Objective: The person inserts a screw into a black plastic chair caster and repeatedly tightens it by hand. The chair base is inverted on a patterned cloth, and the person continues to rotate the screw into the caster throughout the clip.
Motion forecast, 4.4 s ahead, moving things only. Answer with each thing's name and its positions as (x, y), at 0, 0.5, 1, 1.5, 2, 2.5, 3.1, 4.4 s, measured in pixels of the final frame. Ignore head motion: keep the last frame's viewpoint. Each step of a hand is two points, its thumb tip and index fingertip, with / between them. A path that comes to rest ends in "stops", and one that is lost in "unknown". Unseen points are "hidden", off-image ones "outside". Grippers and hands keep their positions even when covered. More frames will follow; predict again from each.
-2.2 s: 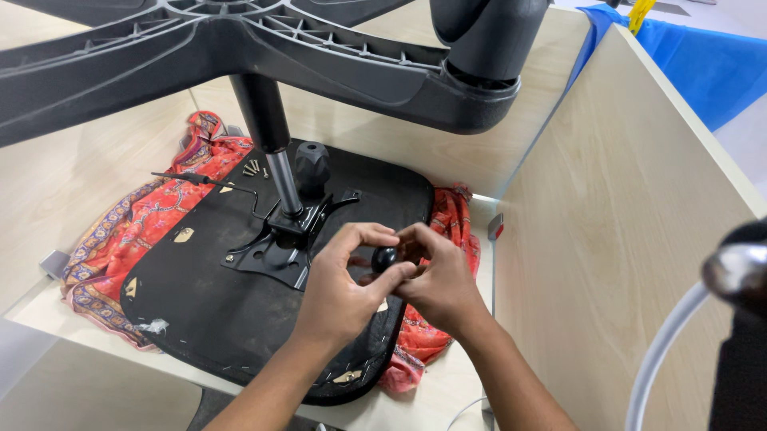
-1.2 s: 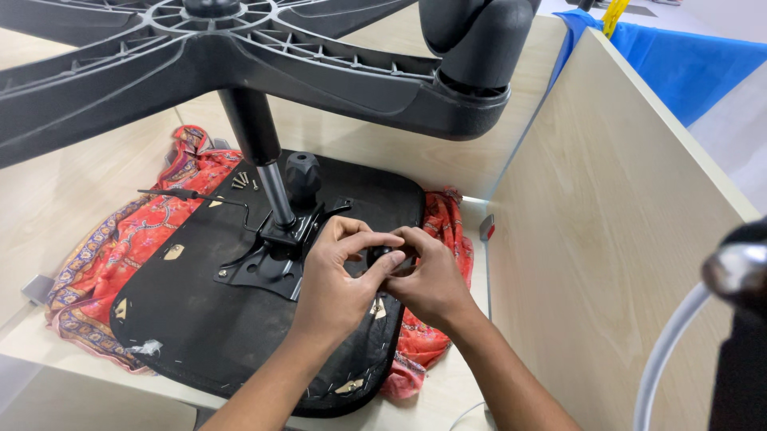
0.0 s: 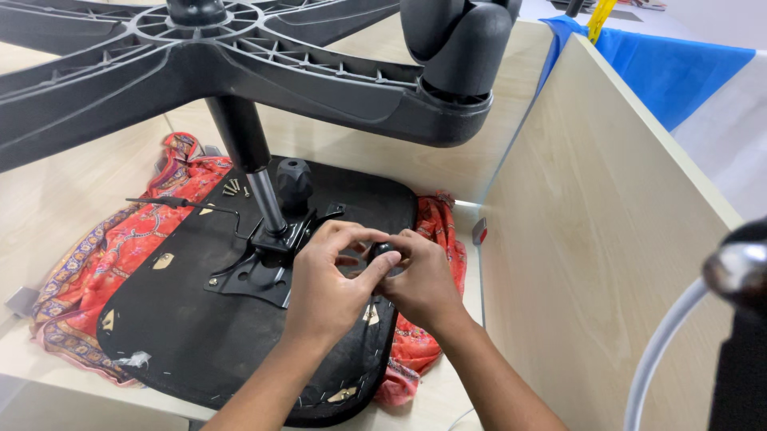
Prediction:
black-handled screwdriver: (379, 255) (376, 259) (374, 261) (372, 250) (379, 252) (393, 246) (385, 254) (387, 251)
left hand: (395, 256)/(389, 235) (398, 262)/(395, 239) (393, 260)/(395, 240) (381, 251)/(376, 220) (398, 258)/(394, 221) (396, 252)/(399, 223) (397, 249)/(403, 232) (402, 246)/(402, 229)

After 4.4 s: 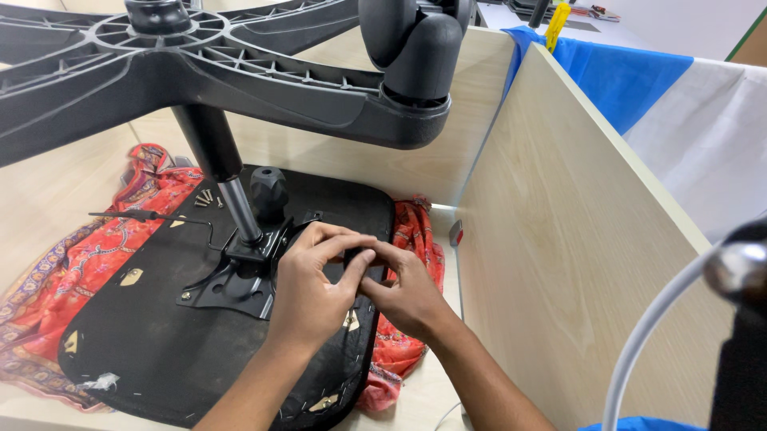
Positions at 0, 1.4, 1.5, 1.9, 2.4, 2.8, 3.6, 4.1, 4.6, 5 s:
black-handled screwdriver: (356, 259) (351, 265) (355, 264) (355, 265) (353, 268) (347, 268) (341, 263) (342, 262) (343, 260) (348, 254)
left hand: (370, 253)/(370, 236) (367, 264)/(365, 242) (369, 261)/(371, 239) (373, 266)/(367, 241) (372, 267)/(369, 246) (366, 270)/(360, 246) (348, 268)/(345, 229) (347, 267)/(341, 228) (349, 263)/(347, 228) (351, 258)/(355, 223)

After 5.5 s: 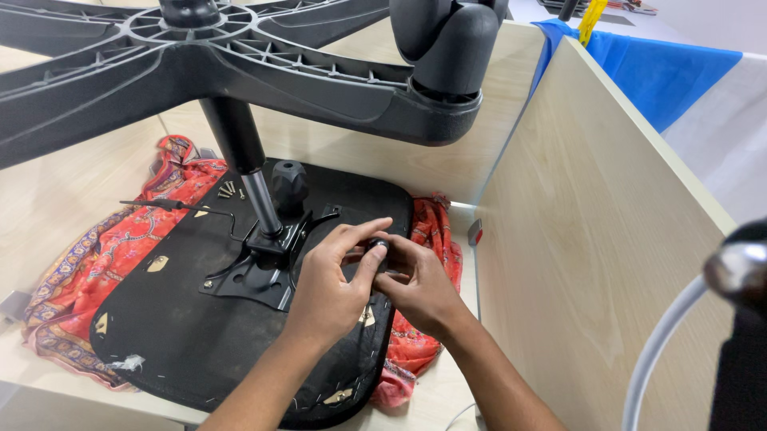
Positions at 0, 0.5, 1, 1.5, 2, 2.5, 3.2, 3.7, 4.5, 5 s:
left hand: (384, 249)/(390, 222) (378, 253)/(376, 223) (369, 252)/(372, 227) (370, 259)/(376, 232) (364, 246)/(364, 208) (371, 250)/(379, 219) (387, 263)/(381, 239) (382, 260)/(386, 233) stops

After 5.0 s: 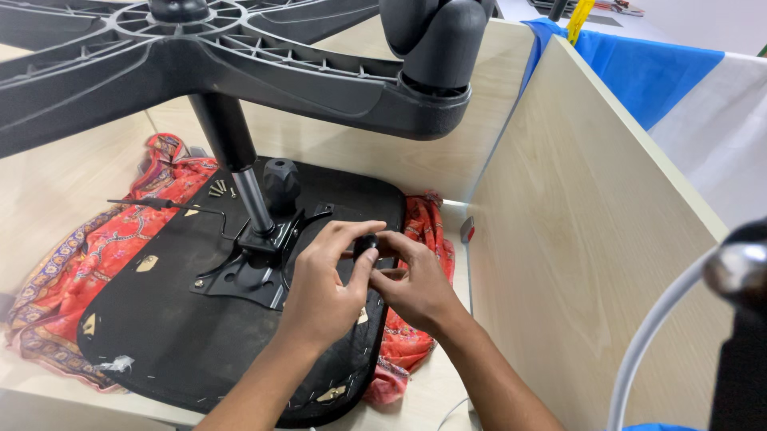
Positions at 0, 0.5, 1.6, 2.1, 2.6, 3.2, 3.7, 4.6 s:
left hand: (371, 255)/(379, 228) (373, 249)/(369, 219) (378, 250)/(380, 229) (372, 249)/(368, 234) (377, 258)/(373, 234) (367, 247)/(363, 219) (371, 249)/(365, 223) (376, 247)/(371, 210)
right hand: (362, 267)/(361, 246) (362, 266)/(361, 237) (363, 265)/(371, 244) (360, 273)/(369, 249) (366, 268)/(372, 248) (365, 265)/(364, 221) (366, 264)/(369, 217) (366, 266)/(365, 233)

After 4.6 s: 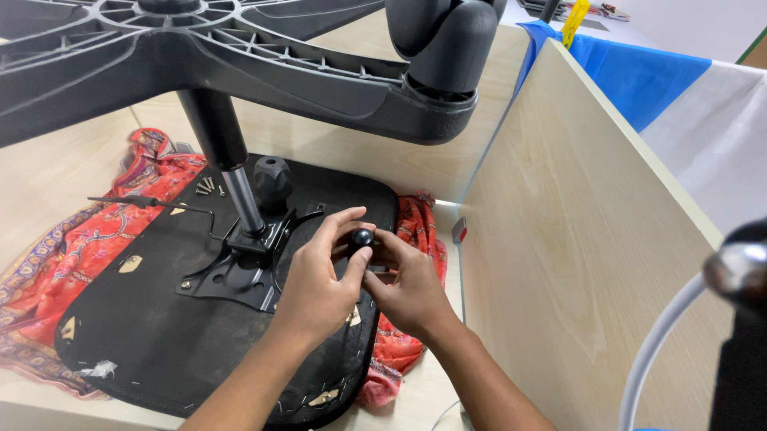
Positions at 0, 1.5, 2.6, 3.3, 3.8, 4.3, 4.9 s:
left hand: (370, 249)/(364, 211) (375, 255)/(372, 221) (374, 261)/(369, 236) (380, 260)/(366, 241) (376, 253)/(378, 227) (372, 252)/(374, 219) (369, 243)/(380, 223)
right hand: (358, 268)/(358, 234) (355, 270)/(358, 245) (358, 277)/(367, 257) (363, 274)/(365, 251) (364, 267)/(362, 241) (359, 270)/(358, 248) (356, 269)/(362, 239)

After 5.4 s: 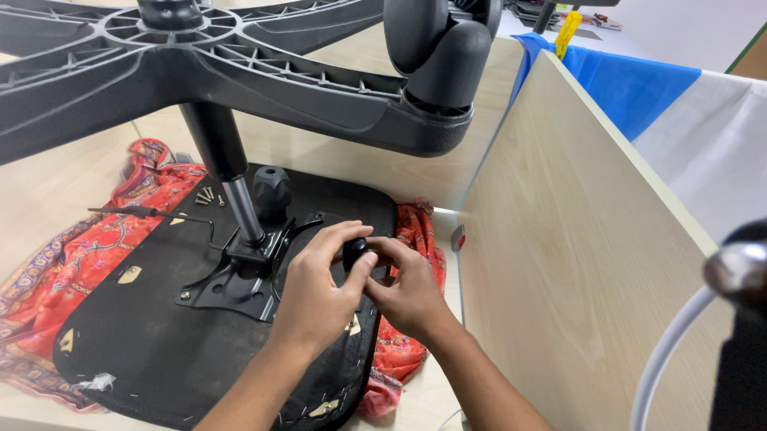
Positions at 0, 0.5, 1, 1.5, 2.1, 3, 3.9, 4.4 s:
black-handled screwdriver: (355, 254) (359, 261) (367, 264) (365, 263) (363, 265) (365, 274) (363, 258) (360, 260)
left hand: (368, 254)/(366, 228) (371, 261)/(371, 237) (383, 264)/(384, 244) (380, 266)/(375, 240) (378, 264)/(381, 244) (389, 275)/(382, 262) (368, 259)/(374, 231) (371, 264)/(370, 239)

